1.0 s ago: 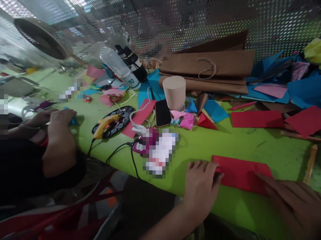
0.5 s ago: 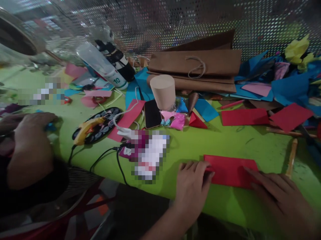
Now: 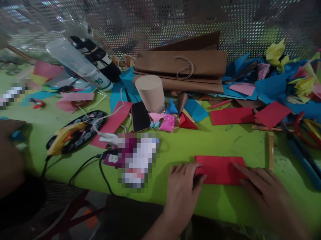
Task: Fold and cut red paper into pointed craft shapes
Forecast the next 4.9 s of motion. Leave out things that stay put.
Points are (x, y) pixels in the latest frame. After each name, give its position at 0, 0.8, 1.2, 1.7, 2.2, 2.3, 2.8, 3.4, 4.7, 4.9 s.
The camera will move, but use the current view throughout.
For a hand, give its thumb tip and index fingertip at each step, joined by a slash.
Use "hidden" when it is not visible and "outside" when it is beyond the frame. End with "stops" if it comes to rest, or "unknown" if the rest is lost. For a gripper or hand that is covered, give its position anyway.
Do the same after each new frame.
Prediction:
red origami paper sheet: (220, 170) (221, 170) (220, 170) (221, 169) (221, 169) (221, 170) (220, 169) (221, 169) (223, 176) (224, 182)
left hand: (201, 175)/(201, 169) (200, 174)/(202, 169) (202, 175)/(202, 168) (201, 174)/(201, 166) (207, 181)/(212, 174) (206, 186)/(213, 174) (221, 210)/(221, 180) (218, 210)/(220, 181) (204, 180)/(206, 163) (208, 192)/(219, 179)
right hand: (244, 181)/(235, 164) (243, 180)/(235, 162) (244, 181)/(235, 164) (244, 180)/(235, 163) (242, 179)/(234, 163) (241, 179)/(235, 163) (248, 183)/(242, 170) (242, 210)/(234, 190) (248, 208)/(242, 191) (249, 199)/(251, 189)

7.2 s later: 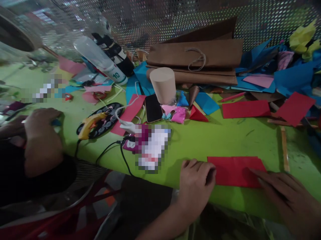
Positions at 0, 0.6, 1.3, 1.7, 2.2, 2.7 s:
left hand: (211, 170)/(214, 171) (210, 170)/(215, 171) (209, 170)/(214, 170) (221, 182)/(235, 174) (231, 207)/(241, 182) (229, 207)/(241, 182)
right hand: (263, 185)/(252, 171) (261, 183)/(252, 168) (259, 178)/(250, 166) (259, 179)/(250, 168) (271, 187)/(269, 172) (258, 206)/(254, 186)

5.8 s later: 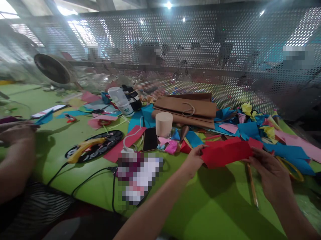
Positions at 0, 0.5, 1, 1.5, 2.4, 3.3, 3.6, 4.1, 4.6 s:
red origami paper sheet: (227, 152) (225, 156) (234, 157) (231, 170) (226, 156) (230, 143) (227, 149) (224, 164) (228, 183)
right hand: (250, 158)/(251, 149) (240, 164)/(247, 150) (248, 157)/(250, 152) unknown

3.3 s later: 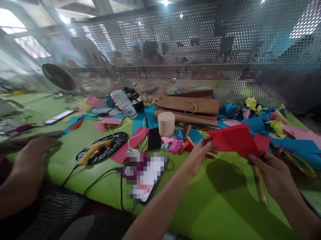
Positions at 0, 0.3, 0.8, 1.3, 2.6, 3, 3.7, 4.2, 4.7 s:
red origami paper sheet: (235, 140) (231, 146) (229, 161) (234, 180) (250, 173) (245, 165) (249, 160) (242, 160) (236, 152)
left hand: (212, 143)/(214, 141) (225, 151)/(224, 152) (221, 156)/(221, 162) (229, 167)/(226, 171) (228, 166)/(225, 172) (225, 160)/(217, 167) (216, 151)/(209, 158) (222, 155)/(221, 159) (218, 153)/(218, 157)
right hand: (248, 156)/(251, 154) (234, 164)/(234, 156) (242, 162)/(241, 150) (236, 165)/(234, 161) unknown

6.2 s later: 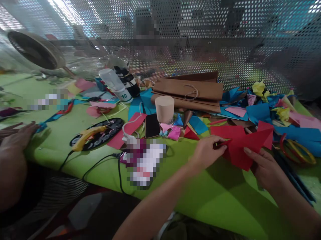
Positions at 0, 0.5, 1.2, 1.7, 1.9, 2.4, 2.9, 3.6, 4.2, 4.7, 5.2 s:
red origami paper sheet: (244, 148) (245, 149) (241, 153) (244, 151) (247, 148) (250, 145) (252, 145) (251, 144) (252, 144) (251, 142) (246, 142)
left hand: (226, 147)/(227, 145) (225, 146)/(229, 144) (225, 145)/(227, 147) (225, 147)/(227, 147) (226, 149)/(232, 145) (231, 151)/(238, 140) (230, 152)/(236, 139) (230, 152)/(236, 139) (233, 154)/(236, 138) (231, 154)/(234, 138) (223, 151)/(229, 135)
right hand: (245, 147)/(242, 144) (245, 147)/(242, 144) (238, 152)/(239, 149) (234, 153)/(235, 147) (235, 152)/(237, 145) (240, 148)/(242, 142) (239, 149)/(240, 143) (238, 149)/(239, 142) (238, 149)/(238, 143) (240, 147)/(236, 145) (245, 145)/(244, 146)

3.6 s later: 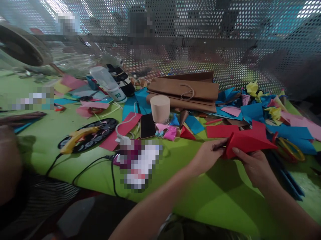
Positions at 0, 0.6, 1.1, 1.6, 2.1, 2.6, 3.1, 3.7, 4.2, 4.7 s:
red origami paper sheet: (246, 143) (247, 143) (245, 141) (241, 141) (233, 141) (232, 150) (242, 152) (242, 153) (242, 153) (238, 156)
left hand: (225, 151)/(231, 138) (228, 153)/(231, 138) (226, 153)/(230, 138) (219, 150)/(224, 135) (210, 146)/(219, 129) (219, 152)/(232, 137) (221, 145)/(223, 144) (222, 143)/(223, 144) (223, 144)/(224, 144) (227, 149)/(228, 148)
right hand: (233, 148)/(234, 142) (233, 148)/(233, 142) (235, 146)/(231, 144) (239, 144)/(239, 145) (238, 147)/(248, 128) (236, 149)/(236, 150) (243, 145)/(243, 144) (244, 144)/(244, 144) (243, 146)/(243, 145) (238, 150)/(238, 150)

